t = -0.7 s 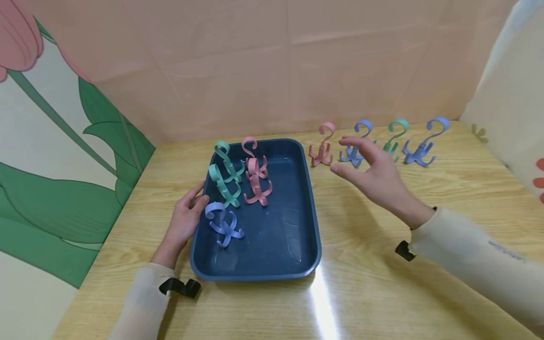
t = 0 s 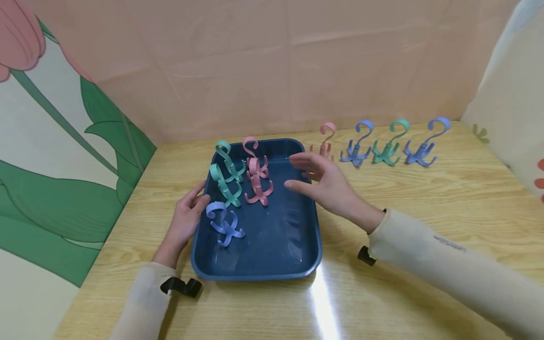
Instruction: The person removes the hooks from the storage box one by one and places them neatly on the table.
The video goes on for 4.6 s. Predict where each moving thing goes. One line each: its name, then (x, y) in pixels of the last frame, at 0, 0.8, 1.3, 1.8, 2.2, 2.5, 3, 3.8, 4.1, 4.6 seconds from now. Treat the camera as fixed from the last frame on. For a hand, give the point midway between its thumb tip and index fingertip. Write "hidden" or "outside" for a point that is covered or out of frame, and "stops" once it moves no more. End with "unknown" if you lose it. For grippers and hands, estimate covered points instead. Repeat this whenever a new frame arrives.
pink plastic multi-prong hook: (258, 184) (258, 184) (258, 184) (261, 186) (265, 187) (267, 187) (269, 185) (286, 178) (302, 174) (331, 173)
right hand: (298, 171) (269, 165) (258, 164) (261, 169) (266, 175) (268, 175) (271, 172) (288, 161) (308, 155) (341, 154)

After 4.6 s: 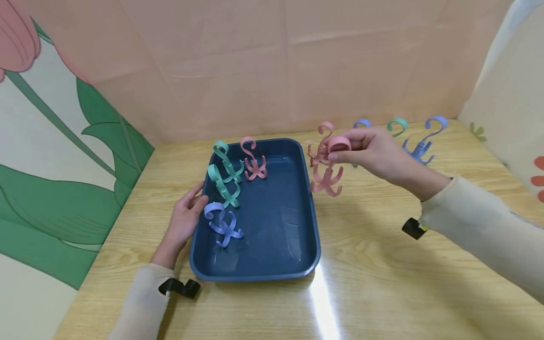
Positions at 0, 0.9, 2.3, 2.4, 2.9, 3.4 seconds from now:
right hand: (339, 154) (339, 160) (329, 163) (329, 164) (329, 163) (327, 151)

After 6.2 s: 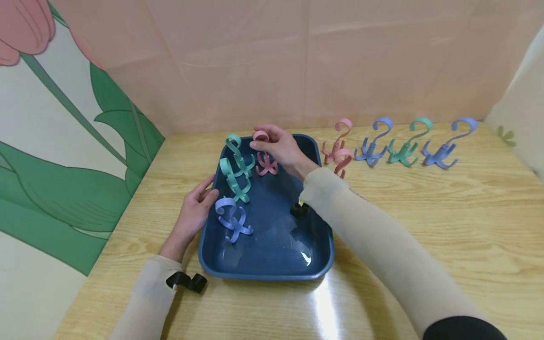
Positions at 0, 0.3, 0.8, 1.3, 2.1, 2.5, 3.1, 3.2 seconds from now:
pink plastic multi-prong hook: (266, 157) (267, 157) (269, 159) (269, 159) (267, 159) (265, 157) (277, 157) (281, 159)
right hand: (263, 136) (265, 137) (267, 142) (268, 146) (265, 144) (263, 141) (274, 136) (278, 137)

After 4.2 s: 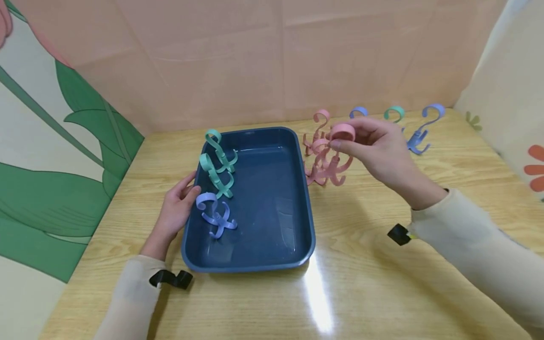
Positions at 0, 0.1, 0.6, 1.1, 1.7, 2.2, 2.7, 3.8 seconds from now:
pink plastic multi-prong hook: (334, 161) (342, 161) (356, 164) (357, 165) (348, 167) (348, 167) (348, 166) (346, 170)
right hand: (344, 139) (351, 141) (367, 145) (366, 146) (357, 149) (357, 154) (358, 155) (325, 134)

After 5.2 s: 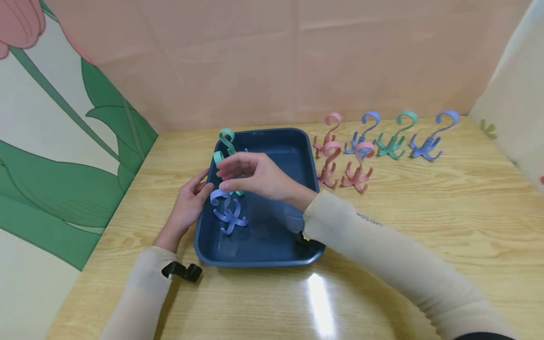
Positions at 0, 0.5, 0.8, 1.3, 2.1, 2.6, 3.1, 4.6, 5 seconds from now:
blue plastic multi-prong hook: (228, 212) (228, 212) (228, 212) (228, 212) (228, 207) (227, 200) (238, 191) (366, 185) (389, 182)
right hand: (232, 177) (227, 196) (228, 203) (228, 204) (227, 195) (229, 188) (240, 180) (377, 165) (402, 162)

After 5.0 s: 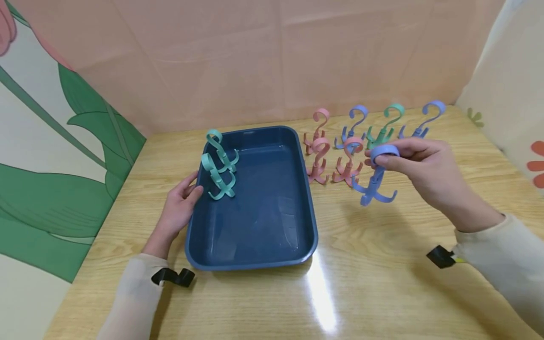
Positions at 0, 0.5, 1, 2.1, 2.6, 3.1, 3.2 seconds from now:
blue plastic multi-prong hook: (377, 178) (400, 171) (396, 166) (385, 163) stops
right hand: (389, 157) (411, 149) (409, 144) (401, 147) (405, 140) (408, 120) (401, 115)

